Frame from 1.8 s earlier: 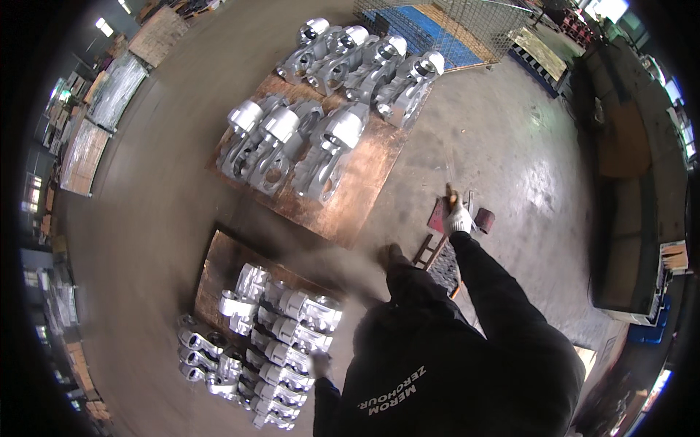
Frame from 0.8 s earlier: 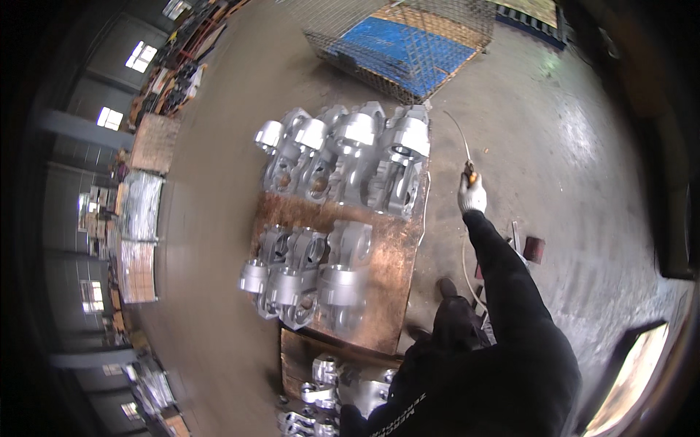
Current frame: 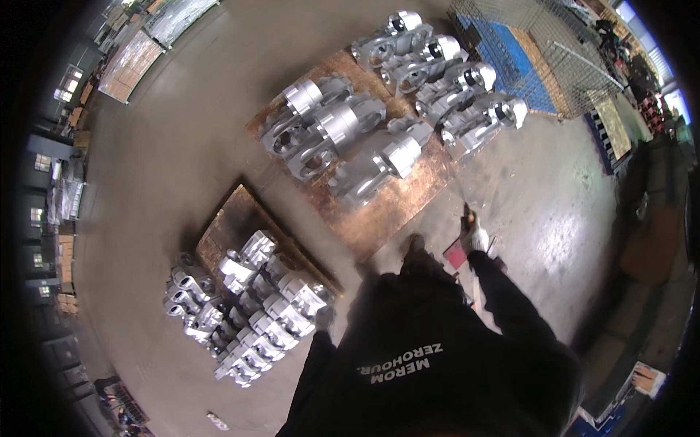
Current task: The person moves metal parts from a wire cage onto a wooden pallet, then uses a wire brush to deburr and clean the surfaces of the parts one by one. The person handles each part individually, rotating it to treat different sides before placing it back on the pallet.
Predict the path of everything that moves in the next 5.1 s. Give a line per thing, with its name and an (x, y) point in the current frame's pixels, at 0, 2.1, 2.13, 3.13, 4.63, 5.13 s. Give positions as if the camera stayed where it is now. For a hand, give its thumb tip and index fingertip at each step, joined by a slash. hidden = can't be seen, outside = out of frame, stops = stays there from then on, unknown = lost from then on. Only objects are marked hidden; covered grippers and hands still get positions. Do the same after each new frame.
orange air blow gun with long nozzle: (468, 215) (373, 120) (366, 113) (314, 159) (503, 178) (457, 130)
left hand: (333, 305)/(335, 307) (307, 293)/(309, 292) (309, 294)/(311, 293) (332, 313)/(331, 310) (332, 305)/(332, 305) (334, 266)/(331, 262)
right hand: (461, 220)/(469, 212) (373, 131)/(380, 123) (368, 123)/(375, 115) (316, 158)/(322, 145) (484, 185)/(493, 175) (451, 134)/(457, 124)

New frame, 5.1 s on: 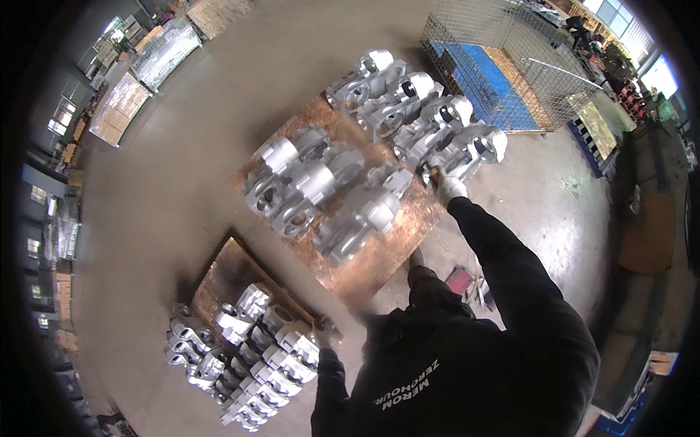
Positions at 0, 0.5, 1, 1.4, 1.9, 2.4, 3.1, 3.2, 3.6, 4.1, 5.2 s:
orange air blow gun with long nozzle: (435, 175) (435, 167) (458, 115) (465, 114) (417, 116) (388, 113) (414, 86) (419, 77) (420, 77) (426, 79) (403, 86)
left hand: (327, 321)/(323, 318) (383, 211)/(366, 199) (381, 194)/(365, 187) (381, 192)/(369, 190) (382, 185)/(371, 184) (381, 196)/(372, 192) (380, 201)/(370, 194) (380, 201)/(370, 192) (380, 197)/(369, 189) (381, 196)/(373, 193) (385, 200)/(370, 193)
right hand: (430, 181)/(435, 168) (434, 173)/(440, 164) (456, 124)/(462, 121) (463, 113)/(472, 108) (410, 118)/(415, 108) (387, 117)/(394, 111) (411, 93)/(420, 90) (415, 82)/(423, 79) (419, 81)/(424, 78) (423, 82)/(430, 78) (405, 96)/(405, 86)

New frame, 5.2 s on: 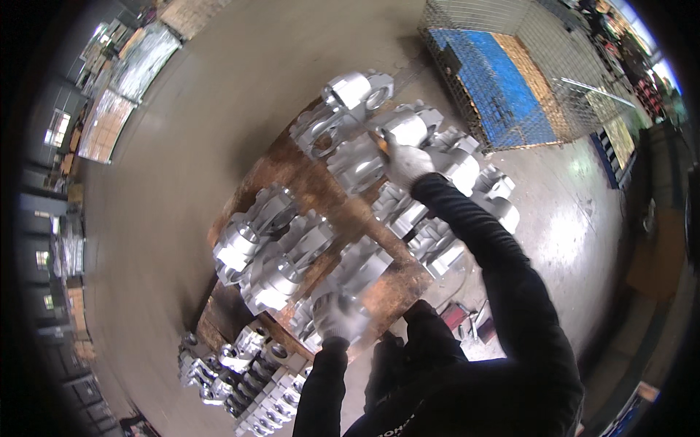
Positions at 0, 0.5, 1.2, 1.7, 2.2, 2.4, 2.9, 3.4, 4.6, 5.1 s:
orange air blow gun with long nozzle: (382, 144) (430, 219) (454, 291) (466, 317) (476, 333) (500, 310) (525, 256) (515, 231) (535, 213) (486, 157)
left hand: (357, 304)/(340, 293) (351, 300)/(341, 289) (331, 402)/(329, 402) (336, 391)/(333, 388) (329, 390)/(324, 385) (334, 383)/(327, 376) (323, 392)/(320, 389) (321, 354)/(316, 348) (335, 299)/(318, 292) (343, 284)/(333, 285)
right hand: (384, 163)/(385, 141) (428, 228)/(436, 215) (457, 292)/(468, 275) (457, 324)/(467, 313) (481, 335)/(490, 325) (501, 313)/(511, 307) (521, 260)/(526, 256) (508, 234)/(513, 232) (533, 214)/(535, 207) (496, 163)/(500, 154)

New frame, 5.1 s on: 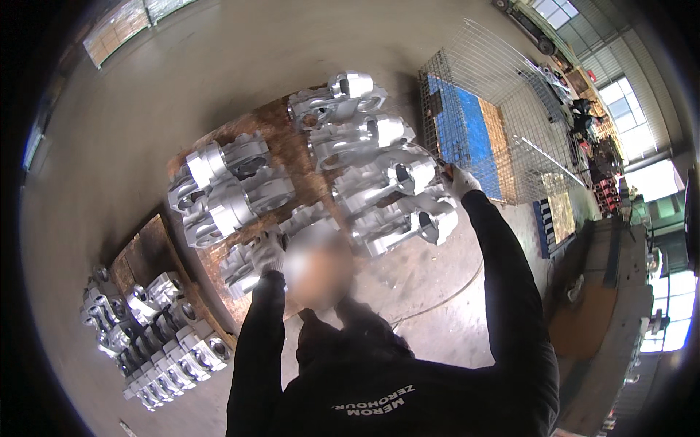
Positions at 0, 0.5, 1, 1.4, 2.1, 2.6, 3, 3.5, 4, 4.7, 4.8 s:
orange air blow gun with long nozzle: (446, 170) (444, 166) (461, 167) (419, 130) (432, 161) (338, 207) (371, 268) (421, 318) (384, 345) (293, 329) (295, 311)
left hand: (291, 236)/(280, 235) (284, 244)/(276, 241) (282, 243)/(276, 245) (279, 247)/(274, 246) (288, 242)/(279, 245) (273, 287)/(263, 277) (249, 393)/(253, 394) (237, 329)/(243, 341) (256, 353)/(259, 358) (256, 391)/(261, 393) (256, 391)/(259, 392)
right hand: (453, 176)/(458, 172) (440, 166)/(440, 159) (458, 171)/(459, 160) (420, 136)/(422, 126) (426, 159)/(427, 151) (334, 212)/(337, 195) (369, 272)/(373, 259) (409, 322)/(418, 313) (380, 347)/(386, 338) (295, 332)/(293, 315) (293, 320)/(295, 304)

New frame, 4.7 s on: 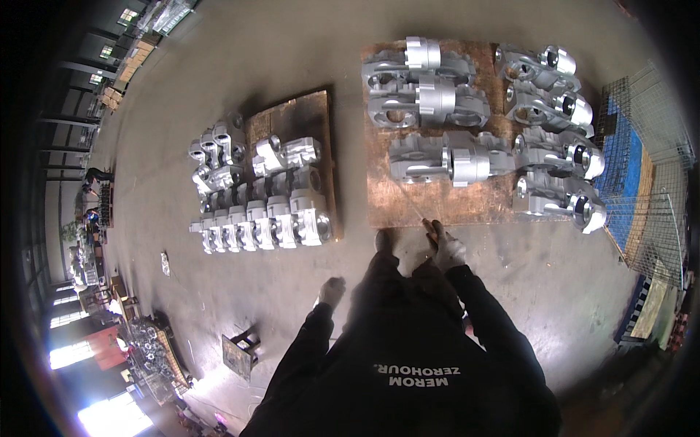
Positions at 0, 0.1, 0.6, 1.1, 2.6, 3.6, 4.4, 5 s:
orange air blow gun with long nozzle: (431, 232) (442, 218) (403, 180) (417, 128) (501, 304) (500, 406) hidden hidden
left hand: (342, 279)/(343, 283) (341, 279)/(341, 282) (316, 222)/(320, 227) (305, 242)/(307, 242) (341, 230)/(345, 235) (336, 220)/(334, 223) (354, 208)/(353, 210) (356, 249)/(352, 248)
right hand: (432, 236)/(439, 219) (435, 224)/(445, 211) (402, 182)/(410, 167) (408, 130)/(421, 121) (497, 306)/(510, 305) (504, 409)/(509, 399) (318, 413)/(324, 418) (365, 375)/(376, 373)

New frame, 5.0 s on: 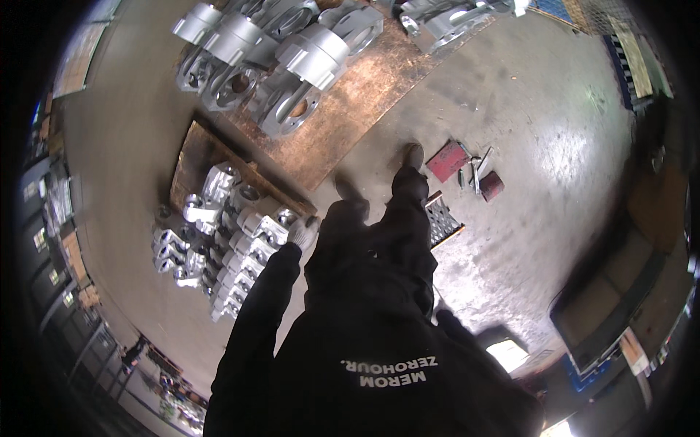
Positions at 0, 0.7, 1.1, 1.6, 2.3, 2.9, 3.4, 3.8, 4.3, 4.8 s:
large silver metal casting: (312, 71) (312, 71) (312, 71) (312, 71) (312, 71) (312, 71) (312, 71) (314, 64) (329, 71) (326, 106)
small folding stool with woven seat: (440, 221) (422, 227) (455, 221) (435, 189) hidden hidden hidden hidden hidden hidden
left hand: (318, 223)/(316, 225) (379, 194)/(381, 195) (377, 184)/(374, 181) (392, 165)/(389, 162) (374, 171)/(369, 167) (375, 168)/(373, 163) (301, 157)/(281, 154) (277, 113)/(258, 110) (301, 121)/(273, 123) (288, 157)/(272, 154)
right hand: (435, 312)/(443, 301) (400, 191)/(398, 183) (410, 208)/(410, 205) (402, 197)/(401, 193) (394, 198)/(394, 195) (395, 196)/(397, 193) (412, 151)/(407, 142) (458, 155)/(456, 153) (451, 167)/(452, 165) (447, 167)/(447, 166)

